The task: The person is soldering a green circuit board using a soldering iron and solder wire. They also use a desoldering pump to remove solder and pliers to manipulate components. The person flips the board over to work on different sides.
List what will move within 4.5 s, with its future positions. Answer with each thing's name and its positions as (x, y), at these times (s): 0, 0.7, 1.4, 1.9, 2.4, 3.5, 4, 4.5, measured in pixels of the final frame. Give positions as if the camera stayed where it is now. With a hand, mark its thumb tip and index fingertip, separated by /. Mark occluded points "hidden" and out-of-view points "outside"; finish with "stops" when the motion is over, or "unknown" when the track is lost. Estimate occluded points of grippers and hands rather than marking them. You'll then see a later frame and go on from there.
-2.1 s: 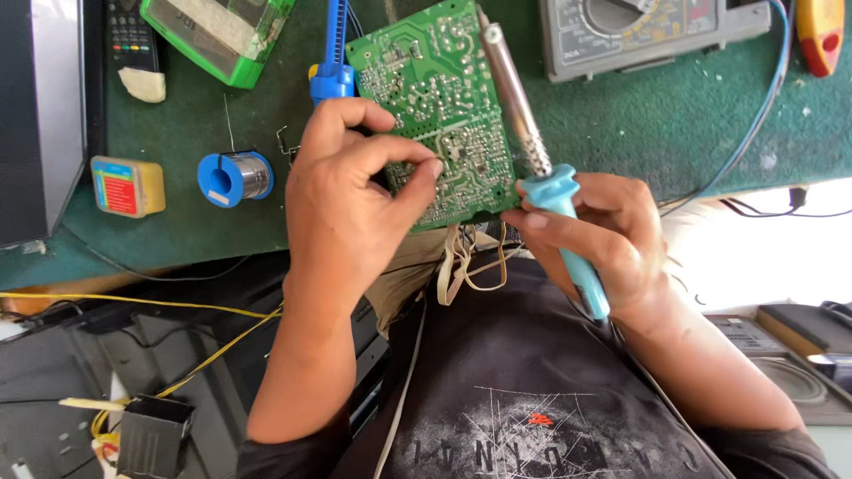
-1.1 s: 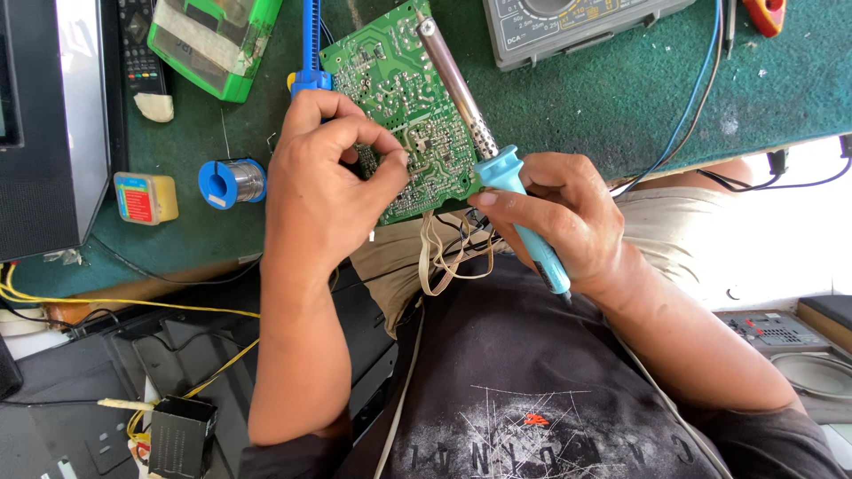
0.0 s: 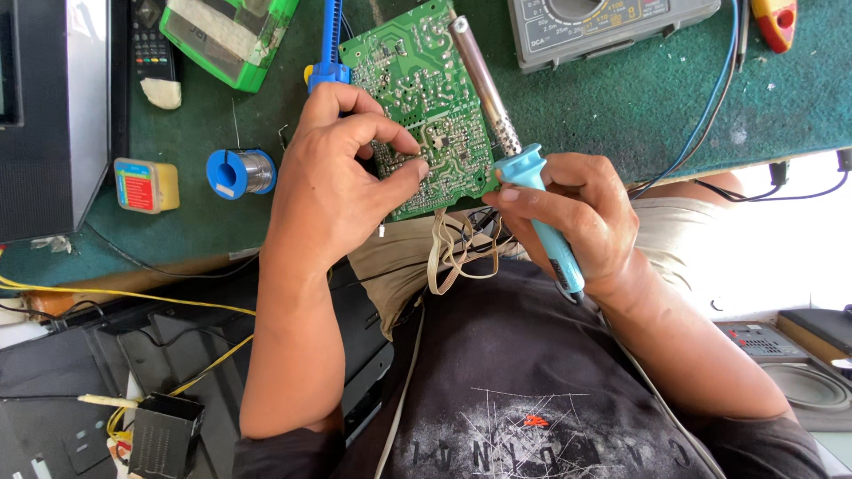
light blue soldering iron: (520, 168) (525, 170) (597, 237) (591, 230) (584, 225) (567, 212) (547, 208) (538, 212)
blue desoldering pump: (329, 76) (329, 76) (329, 76) (329, 76) (329, 76) (325, 85) (188, 123) (198, 136)
left hand: (420, 164)/(413, 155) (417, 164)/(409, 156) (423, 202)/(381, 160) (420, 199)/(376, 170) (425, 198)/(384, 170) (308, 145)/(286, 122) (69, 176)/(153, 55) (57, 254)/(150, 76)
right hand: (491, 198)/(510, 194) (488, 207)/(516, 197) (616, 256)/(639, 238) (618, 249)/(632, 227) (612, 243)/(622, 214) (581, 228)/(605, 200) (569, 222)/(583, 196) (557, 228)/(568, 205)

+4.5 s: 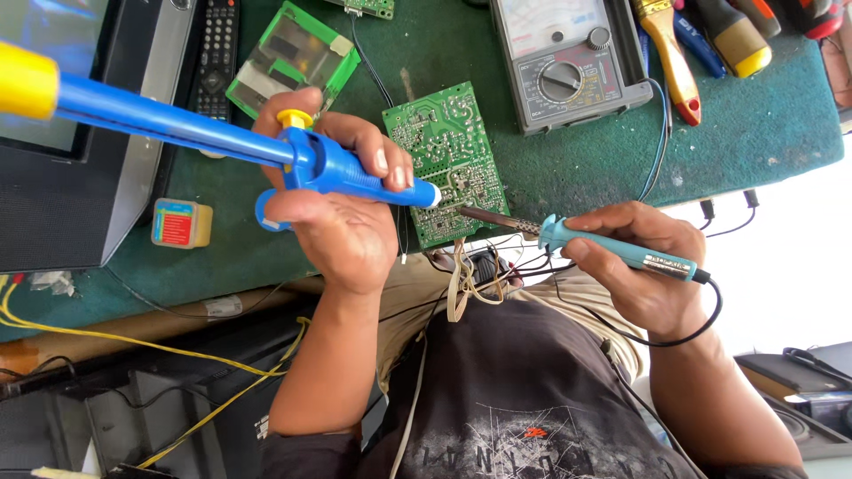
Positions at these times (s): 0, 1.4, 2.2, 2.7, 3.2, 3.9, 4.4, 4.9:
green circuit board with tan component side: (446, 165) (446, 165) (446, 165) (446, 165) (466, 165) stops
light blue soldering iron: (552, 233) (639, 231) (539, 285) (548, 203) (552, 232) (528, 224) (529, 216) (527, 215)
blue desoldering pump: (313, 160) (346, 184) (531, 323) (346, 159) (373, 156) stops
left hand: (275, 211)/(319, 108) (359, 201)/(362, 137) (539, 384)/(513, 311) (345, 183)/(308, 130) (429, 196)/(401, 151) (443, 206)/(433, 203) (445, 204)/(440, 200) (445, 206)/(445, 200)
right hand: (570, 244)/(575, 227) (662, 240)/(674, 223) (620, 329)/(602, 280) (517, 252)/(541, 231) (530, 265)/(534, 246) (513, 254)/(523, 231) (502, 251)/(525, 230) (500, 248)/(524, 227)

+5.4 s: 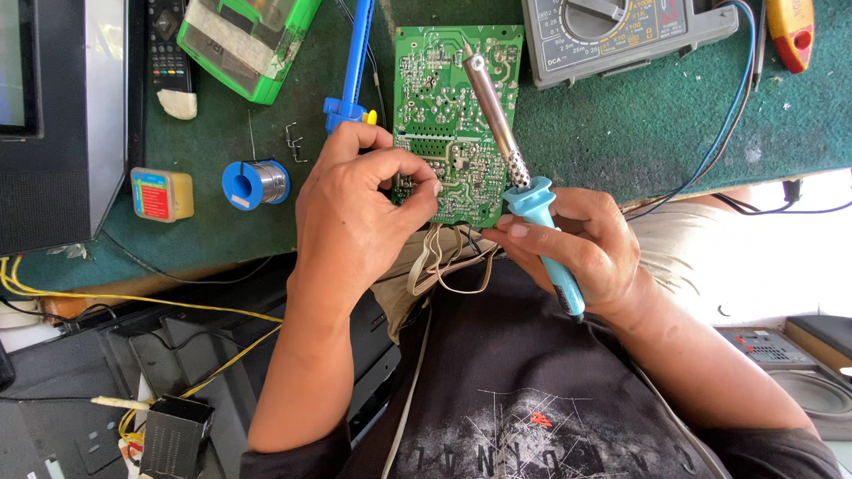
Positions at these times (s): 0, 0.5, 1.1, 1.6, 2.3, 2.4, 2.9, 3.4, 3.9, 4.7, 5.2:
green circuit board with tan component side: (455, 126) (455, 127) (444, 108) (434, 111) (426, 117) (419, 104) (409, 113) (394, 96) (402, 108) (411, 78) (428, 87)
light blue soldering iron: (530, 200) (534, 199) (561, 194) hidden outside outside outside outside outside hidden hidden
orange-handled pliers: hidden hidden hidden hidden hidden hidden outside outside outside (569, 234) (797, 105)
left hand: (429, 186)/(427, 181) (428, 184)/(425, 179) (456, 216)/(440, 187) (441, 224)/(421, 193) (431, 211)/(413, 185) (421, 217)/(404, 185) (422, 220)/(399, 188) (393, 230)/(386, 194) (379, 239)/(382, 201) (347, 206)/(372, 171) (371, 213)/(377, 174)
right hand: (495, 238)/(519, 225) (494, 236)/(523, 230) (507, 222)/(547, 235) outside outside outside outside outside outside (573, 274)/(540, 253) (745, 158)/(801, 211)

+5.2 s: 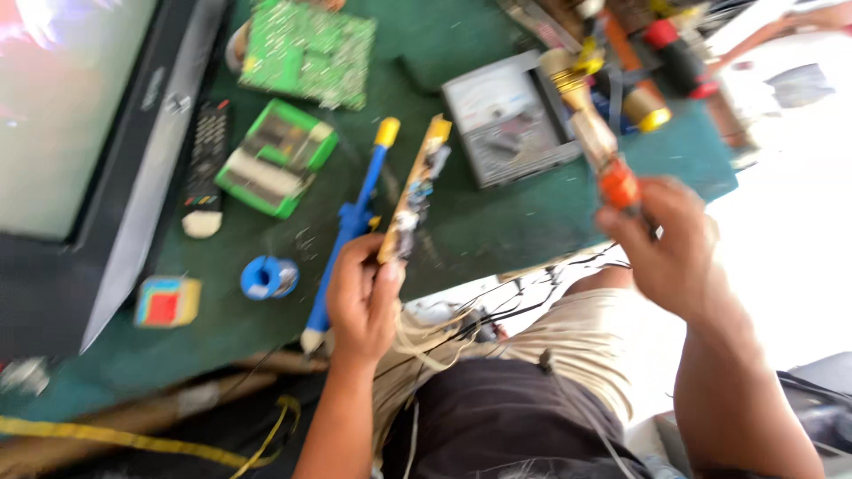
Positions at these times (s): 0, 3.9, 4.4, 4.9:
orange-handled pliers: (615, 180) hidden hidden (674, 84)
left hand: (387, 268)/(387, 245) outside outside outside

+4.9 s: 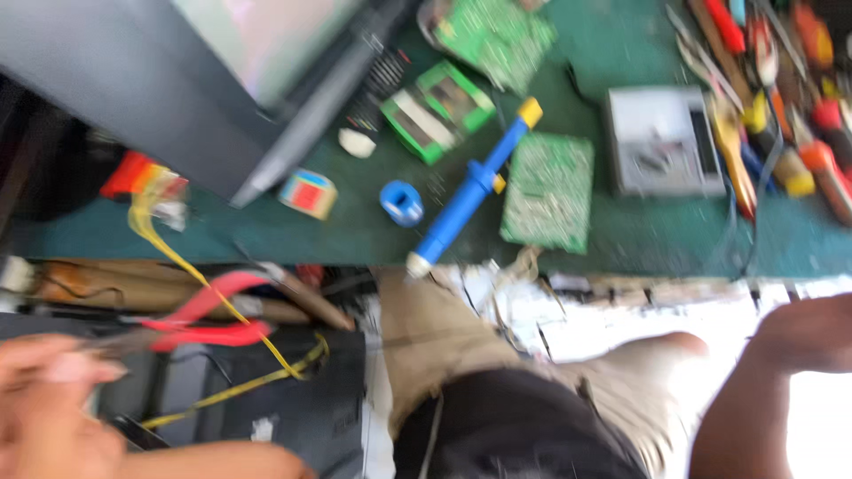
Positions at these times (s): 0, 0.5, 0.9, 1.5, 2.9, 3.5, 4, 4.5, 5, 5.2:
green circuit board with tan component side: (549, 192) (549, 192) (549, 192) (536, 154) (521, 179) (534, 179) (558, 183) (446, 154) (404, 171) (375, 189)
red needle-nose pliers: (180, 326) (587, 351) (688, 308) (686, 283) (596, 265) (601, 270) (623, 267) (655, 260) (631, 179) (538, 135)
small bent wire jumper: hidden hidden hidden hidden hidden hidden hidden (609, 210) (582, 137) (537, 128)
left hand: (83, 381)/(97, 353) (594, 314)/(595, 254) (603, 251)/(553, 169) (543, 194)/(524, 163) (517, 245)/(536, 178) (534, 257)/(528, 187) (546, 262)/(538, 186) (449, 239)/(451, 156) (424, 277)/(385, 185) (406, 281)/(366, 207)
right hand: outside/(824, 280) (627, 358)/(581, 368) (706, 342)/(673, 341) (705, 313)/(667, 326) (595, 281)/(614, 289) (603, 287)/(618, 300) (625, 282)/(640, 296) (654, 268)/(661, 291) (636, 191)/(666, 224) (546, 141)/(584, 176)

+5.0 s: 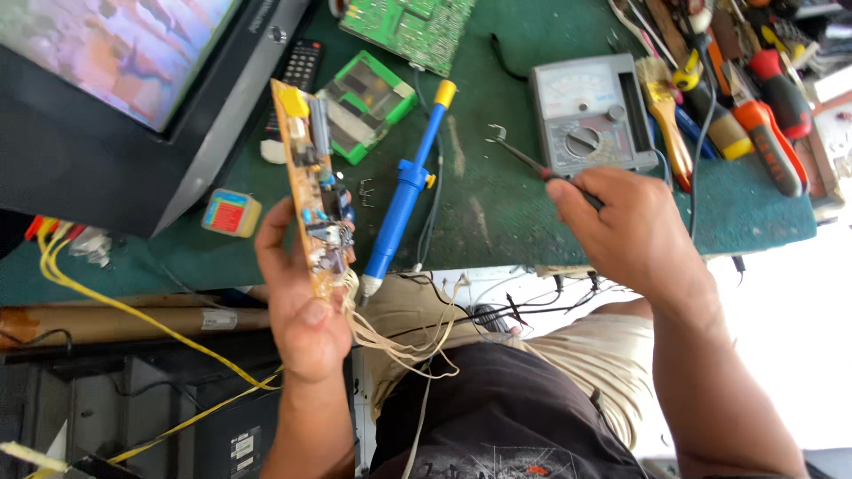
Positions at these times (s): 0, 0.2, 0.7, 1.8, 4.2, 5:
green circuit board with tan component side: (314, 186) (289, 207) (291, 224) (491, 204) stops
light blue soldering iron: hidden hidden hidden hidden (669, 407) (548, 249)
red needle-nose pliers: (550, 174) (453, 134) (411, 116) (597, 99) hidden hidden
blue spool of solder wire: (335, 215) (335, 215) (335, 215) (335, 215) (437, 421) (421, 270)
small bent wire jumper: (497, 133) (451, 126) (352, 112) hidden hidden hidden
left hand: (318, 310)/(287, 207) (305, 313)/(274, 230) (282, 325)/(273, 245) (475, 247)/(435, 196) (478, 435)/(460, 396) (450, 269)/(435, 241)
right hand: (555, 187)/(589, 219) (461, 140)/(505, 173) (413, 116)/(455, 144) (574, 116)/(603, 132) outside/(662, 457) (513, 281)/(530, 278)

